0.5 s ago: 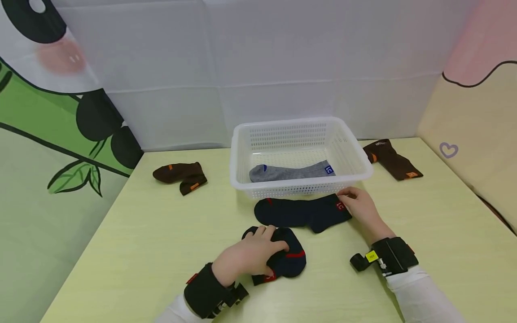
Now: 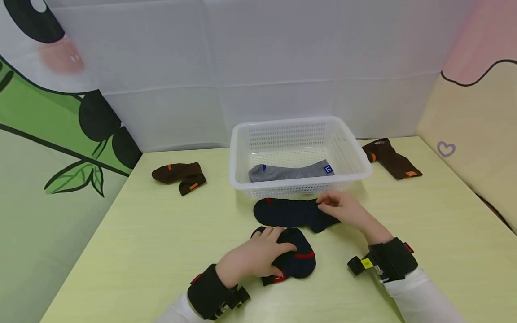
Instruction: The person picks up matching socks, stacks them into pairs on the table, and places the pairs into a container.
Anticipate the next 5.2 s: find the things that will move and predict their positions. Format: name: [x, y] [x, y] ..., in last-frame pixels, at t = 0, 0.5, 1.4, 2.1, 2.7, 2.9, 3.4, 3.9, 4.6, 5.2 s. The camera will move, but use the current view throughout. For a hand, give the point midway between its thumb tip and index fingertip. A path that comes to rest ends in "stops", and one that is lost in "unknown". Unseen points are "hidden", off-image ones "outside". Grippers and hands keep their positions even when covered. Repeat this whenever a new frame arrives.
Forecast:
navy sock with red marks: [292, 256] [295, 260] [299, 257] [296, 248] [291, 231] [291, 230] [291, 230] [297, 245] stops
left hand: [283, 261] [284, 263] [274, 263] [253, 249] [248, 230] [249, 227] [250, 225] [252, 239] [251, 235] [252, 242]
right hand: [310, 206] [296, 247] [314, 252] [323, 240] [327, 232] [324, 229] [316, 219] [320, 235] [334, 241] [342, 236]

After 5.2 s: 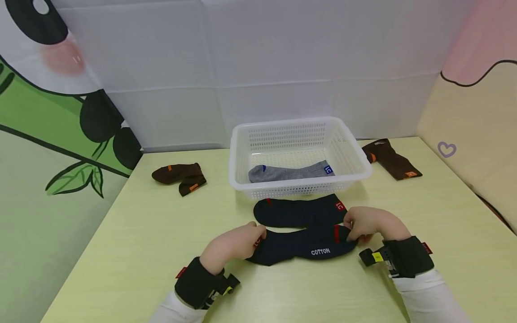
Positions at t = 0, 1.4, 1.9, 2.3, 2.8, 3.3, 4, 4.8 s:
navy sock with red marks: [301, 245] [301, 249] [301, 241] [301, 250] [302, 250] [303, 250] [304, 249] [300, 259]
left hand: [252, 242] [255, 243] [254, 244] [255, 251] [257, 250] [265, 251] [268, 249] [285, 244]
right hand: [343, 237] [336, 244] [328, 227] [337, 235] [342, 232] [332, 240] [337, 236] [315, 243]

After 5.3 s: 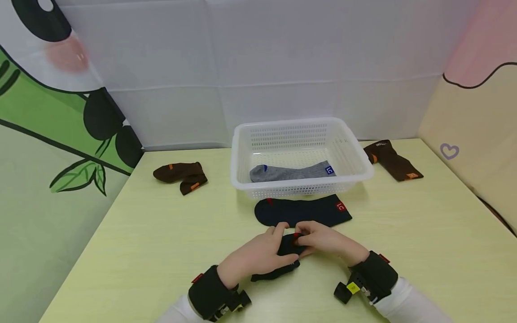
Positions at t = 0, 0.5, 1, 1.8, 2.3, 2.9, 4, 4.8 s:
navy sock with red marks: [288, 249] [281, 251] [280, 257] [286, 254] [292, 254] [301, 258] [312, 254] [312, 250]
left hand: [286, 240] [285, 241] [283, 234] [282, 227] [275, 229] [269, 236] [254, 247] [252, 250]
right hand: [290, 241] [280, 239] [283, 239] [291, 245] [293, 235] [311, 239] [339, 236] [337, 229]

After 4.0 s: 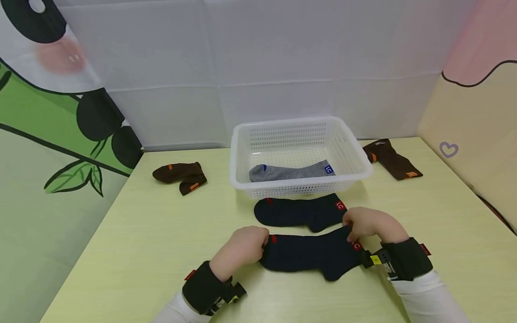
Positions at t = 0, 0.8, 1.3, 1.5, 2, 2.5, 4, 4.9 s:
navy sock with red marks: [312, 253] [312, 250] [311, 249] [313, 252] [313, 252] [312, 252] [306, 235] [304, 209]
left hand: [253, 246] [251, 249] [258, 240] [263, 242] [263, 247] [263, 250] [255, 225] [248, 206]
right hand: [338, 235] [337, 228] [337, 228] [337, 233] [337, 234] [339, 237] [330, 227] [329, 198]

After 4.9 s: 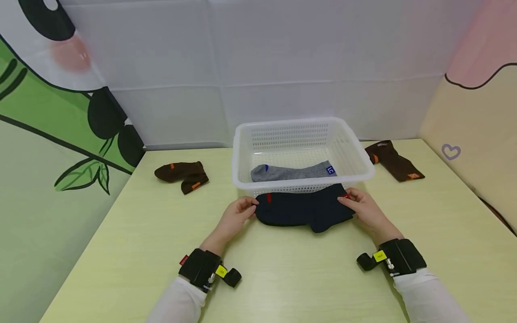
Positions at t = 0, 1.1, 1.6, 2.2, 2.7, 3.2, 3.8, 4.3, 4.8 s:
navy sock with red marks: [305, 214] [305, 214] [305, 214] [305, 214] [305, 214] [305, 214] [302, 224] hidden hidden

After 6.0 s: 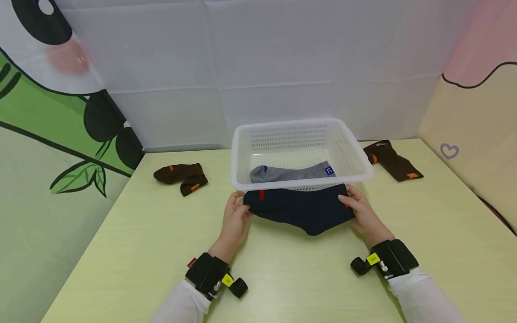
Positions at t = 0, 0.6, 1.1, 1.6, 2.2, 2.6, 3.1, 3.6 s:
navy sock with red marks: [301, 207] [303, 209] [301, 206] [299, 205] [300, 203] [301, 200] [299, 198] [301, 167]
left hand: [240, 201] [240, 203] [236, 199] [237, 199] [239, 197] [242, 194] [241, 191] [242, 163]
right hand: [331, 194] [334, 191] [335, 189] [334, 188] [336, 189] [338, 184] [339, 181] [341, 157]

